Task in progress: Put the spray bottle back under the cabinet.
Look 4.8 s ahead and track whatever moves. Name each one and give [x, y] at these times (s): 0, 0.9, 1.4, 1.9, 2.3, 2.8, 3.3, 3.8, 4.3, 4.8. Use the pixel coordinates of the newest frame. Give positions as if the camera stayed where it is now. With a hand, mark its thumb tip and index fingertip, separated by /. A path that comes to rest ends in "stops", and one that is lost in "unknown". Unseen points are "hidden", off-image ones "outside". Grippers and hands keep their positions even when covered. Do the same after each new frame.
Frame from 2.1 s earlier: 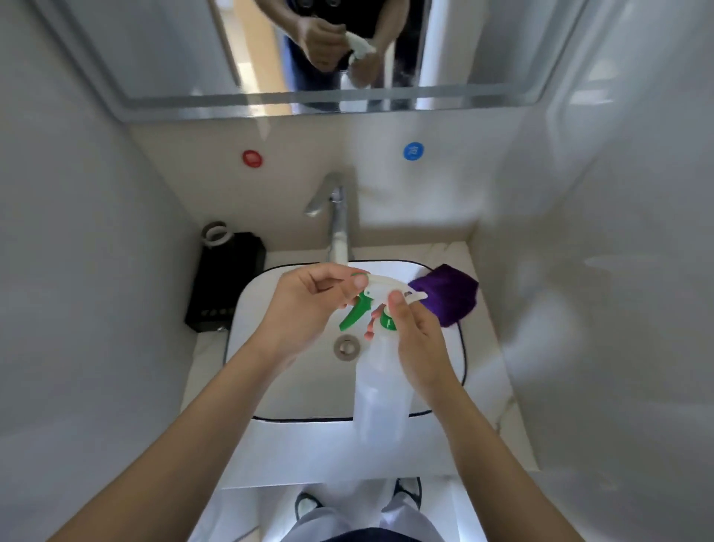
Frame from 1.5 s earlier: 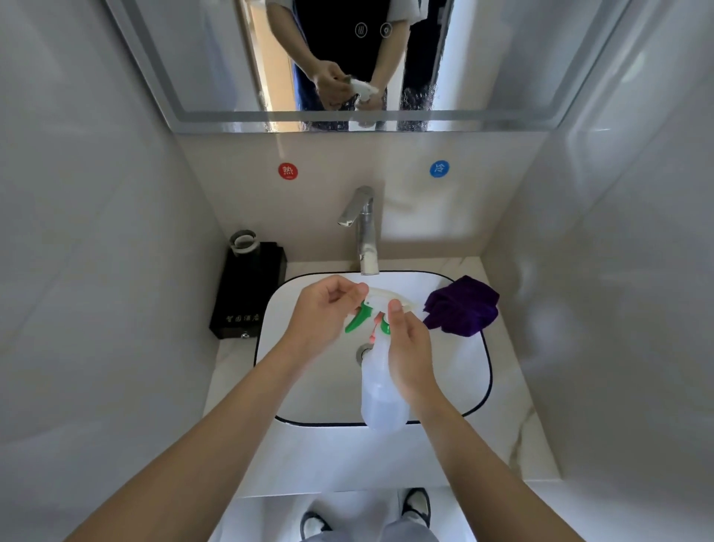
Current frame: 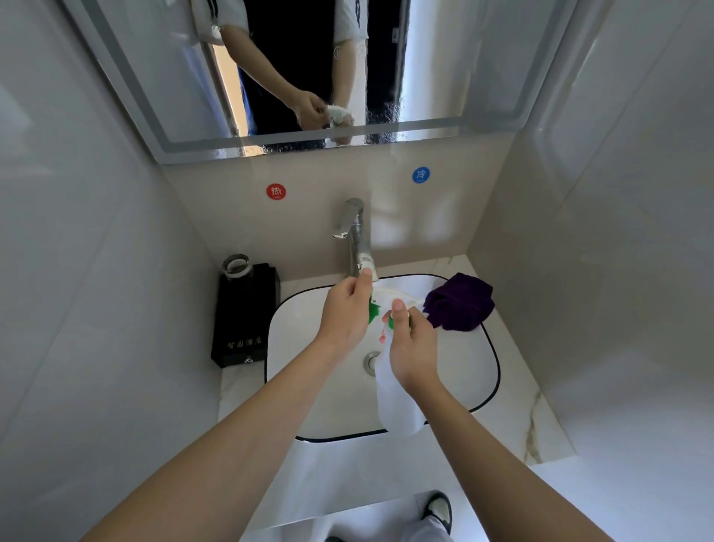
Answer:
white spray bottle with green trigger: [393, 369] [393, 368] [395, 370] [400, 372] [402, 373] [399, 376] [399, 372] [398, 371] [397, 362] [510, 429]
left hand: [367, 269]/[361, 301] [372, 282]/[364, 310] [370, 279]/[368, 304] [377, 270]/[372, 304] [374, 285]/[386, 290] [374, 287]/[380, 310] [372, 282]/[370, 299] [366, 287]/[367, 297] [357, 360]/[368, 355] [480, 464]/[454, 395]
right hand: [401, 298]/[386, 324] [400, 299]/[388, 321] [401, 299]/[389, 321] [403, 301]/[392, 327] [400, 300]/[390, 327] [399, 297]/[390, 329] [400, 298]/[392, 331] [394, 296]/[387, 325] [394, 319]/[394, 329] [551, 414]/[537, 407]

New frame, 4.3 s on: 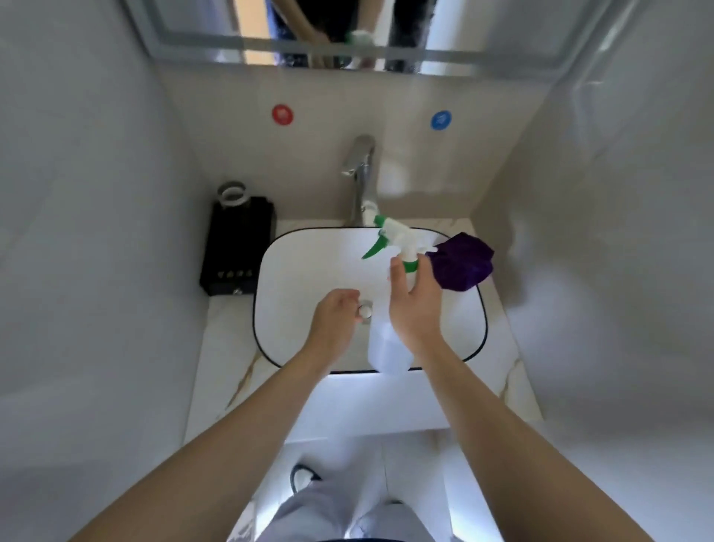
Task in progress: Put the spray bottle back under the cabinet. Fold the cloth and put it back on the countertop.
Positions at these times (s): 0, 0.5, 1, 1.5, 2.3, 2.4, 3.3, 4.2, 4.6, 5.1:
white spray bottle with green trigger: [393, 304] [493, 381] outside outside [432, 427] [426, 416] hidden hidden hidden hidden
left hand: [352, 298]/[363, 295] [458, 409]/[443, 344] outside outside/[382, 540] [420, 453]/[419, 419] [425, 436]/[423, 403] [397, 492]/[407, 492] [397, 388]/[416, 385] [418, 331]/[434, 319] [417, 325]/[424, 311]
right hand: [397, 260]/[394, 272] [538, 370]/[524, 363] outside [405, 536]/[407, 533] [435, 428]/[441, 421] [433, 415]/[443, 405] [436, 536]/[428, 532] [453, 390]/[449, 382] [470, 275]/[467, 263] [475, 253]/[485, 270]

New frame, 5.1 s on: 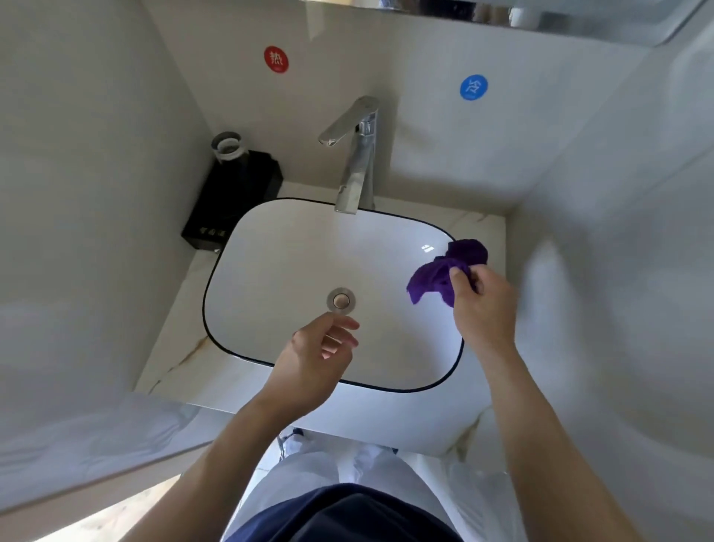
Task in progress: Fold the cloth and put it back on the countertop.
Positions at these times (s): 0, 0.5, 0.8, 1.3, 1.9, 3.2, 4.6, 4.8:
purple cloth: [444, 272] [322, 312] [219, 308] [192, 324] [250, 298] [180, 247] [231, 195] [281, 211]
left hand: [344, 346]/[359, 332] [330, 298]/[328, 273] [255, 276]/[237, 275] [224, 244]/[187, 242] [242, 164]/[251, 177] [173, 148]/[93, 155] [256, 241]/[323, 276] [244, 250]/[305, 263]
right hand: [457, 272]/[462, 295] [390, 245]/[363, 259] [343, 248]/[300, 255] [346, 281]/[329, 293] [372, 303]/[372, 286] [330, 293]/[323, 310] outside [393, 17]/[389, 33]

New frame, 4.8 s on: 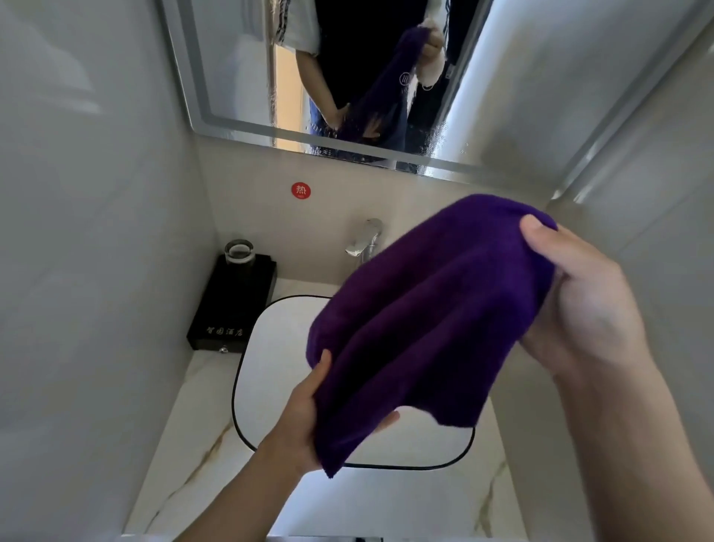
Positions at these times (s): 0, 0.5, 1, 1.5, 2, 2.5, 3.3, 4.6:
purple cloth: [430, 318] [438, 355] [418, 328] [404, 366] [391, 393] [389, 368] [364, 357] [206, 422]
left hand: [340, 346]/[372, 353] [329, 334]/[336, 320] [314, 269]/[315, 260] [337, 303]/[354, 296] [403, 352]/[421, 350] [375, 338]/[393, 339] [301, 330]/[318, 320] [177, 431]/[183, 418]
right hand: [518, 226]/[484, 219] [542, 308]/[524, 315] [538, 353]/[525, 336] [494, 345]/[505, 318] [409, 359]/[429, 341] [446, 379]/[473, 324] [423, 344]/[429, 338] [247, 414]/[247, 395]

